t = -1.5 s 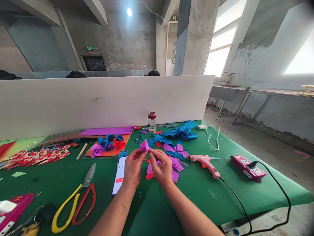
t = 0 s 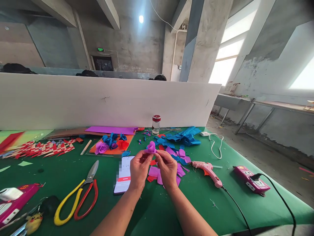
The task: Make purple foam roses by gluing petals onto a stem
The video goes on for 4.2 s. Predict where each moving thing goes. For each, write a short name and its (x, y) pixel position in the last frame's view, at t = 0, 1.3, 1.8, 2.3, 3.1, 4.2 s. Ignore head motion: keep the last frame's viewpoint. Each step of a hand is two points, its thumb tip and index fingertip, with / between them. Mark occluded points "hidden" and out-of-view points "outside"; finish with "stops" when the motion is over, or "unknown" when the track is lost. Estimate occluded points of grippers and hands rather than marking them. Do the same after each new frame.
purple foam rose on a stem: (151, 147) (156, 161) (148, 170) (148, 165) (154, 153) (152, 144)
left hand: (154, 154)/(153, 151) (146, 155)/(149, 157) (148, 159)/(147, 164) (148, 156)/(148, 158) (150, 154)/(150, 159) (156, 154)/(157, 150)
right hand: (156, 155)/(154, 152) (159, 162)/(157, 163) (153, 167)/(153, 166) (155, 166)/(154, 164) (161, 156)/(161, 154) (157, 152)/(156, 148)

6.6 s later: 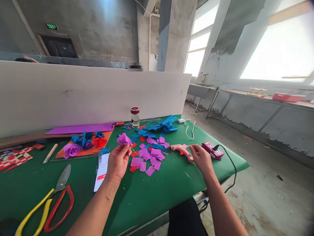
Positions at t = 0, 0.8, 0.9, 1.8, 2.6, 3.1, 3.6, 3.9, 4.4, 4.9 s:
pink hot glue gun: (183, 150) (181, 142) (170, 142) (150, 144) (148, 145) stops
left hand: (130, 145)/(129, 145) (130, 148)/(130, 148) (130, 148)/(130, 148) (131, 148)/(131, 149) stops
right hand: (188, 147)/(187, 149) (183, 147)/(182, 148) (175, 149)/(175, 147) (153, 155)/(152, 145) (153, 155)/(151, 143) (152, 156)/(151, 147) stops

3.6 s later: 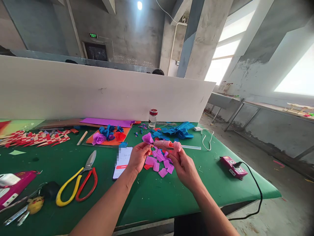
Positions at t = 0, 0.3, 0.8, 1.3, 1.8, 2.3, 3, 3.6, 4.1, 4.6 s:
pink hot glue gun: (168, 145) (169, 144) (168, 145) (168, 145) (169, 145) (178, 144) (194, 157) (196, 159) stops
right hand: (172, 156)/(170, 147) (173, 155)/(171, 146) (172, 155)/(171, 146) (172, 155)/(170, 146) (173, 155)/(171, 147) (181, 149)/(178, 154) (198, 159)/(198, 163) (162, 147)/(156, 143) (159, 146)/(154, 144) (159, 148)/(153, 145)

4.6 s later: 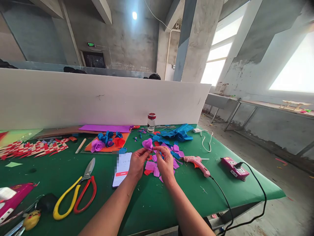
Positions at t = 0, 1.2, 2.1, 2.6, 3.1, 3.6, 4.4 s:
right hand: (159, 152)/(153, 150) (159, 146)/(158, 150) (150, 149)/(147, 147) (150, 150)/(148, 148) (150, 149)/(148, 150) (150, 150)/(149, 150) (147, 151)/(146, 148)

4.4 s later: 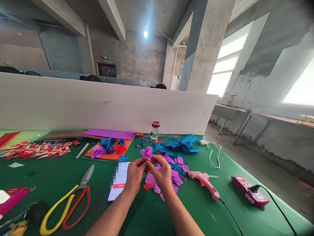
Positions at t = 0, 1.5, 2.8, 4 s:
purple foam rose on a stem: (147, 153) (150, 154) (149, 155) (155, 155)
left hand: (151, 161)/(151, 160) (154, 163)/(155, 163) (148, 159)/(147, 160) (143, 156)/(145, 160)
right hand: (148, 162)/(149, 158) (153, 161)/(153, 161) (153, 161)/(153, 159) (159, 160)/(158, 162)

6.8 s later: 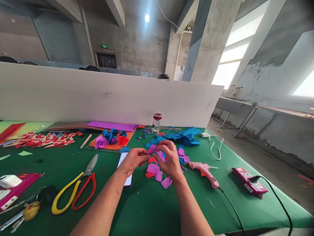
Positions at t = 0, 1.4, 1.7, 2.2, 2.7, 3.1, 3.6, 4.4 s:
purple foam rose on a stem: (153, 149) (150, 155) (153, 154) (154, 153) (155, 152) (150, 145) (154, 142) (151, 144)
left hand: (153, 156)/(151, 157) (149, 149)/(150, 149) (149, 149)/(150, 150) (150, 149)/(152, 150) (150, 150)/(151, 150) (152, 150)/(149, 149) (155, 152)/(153, 152) (155, 152)/(152, 153)
right hand: (156, 153)/(156, 150) (158, 150)/(156, 154) (159, 149)/(158, 152) (164, 145)/(158, 150) (166, 144)/(163, 146) (152, 151)/(152, 148) (153, 150)/(154, 151) (151, 152)/(153, 147)

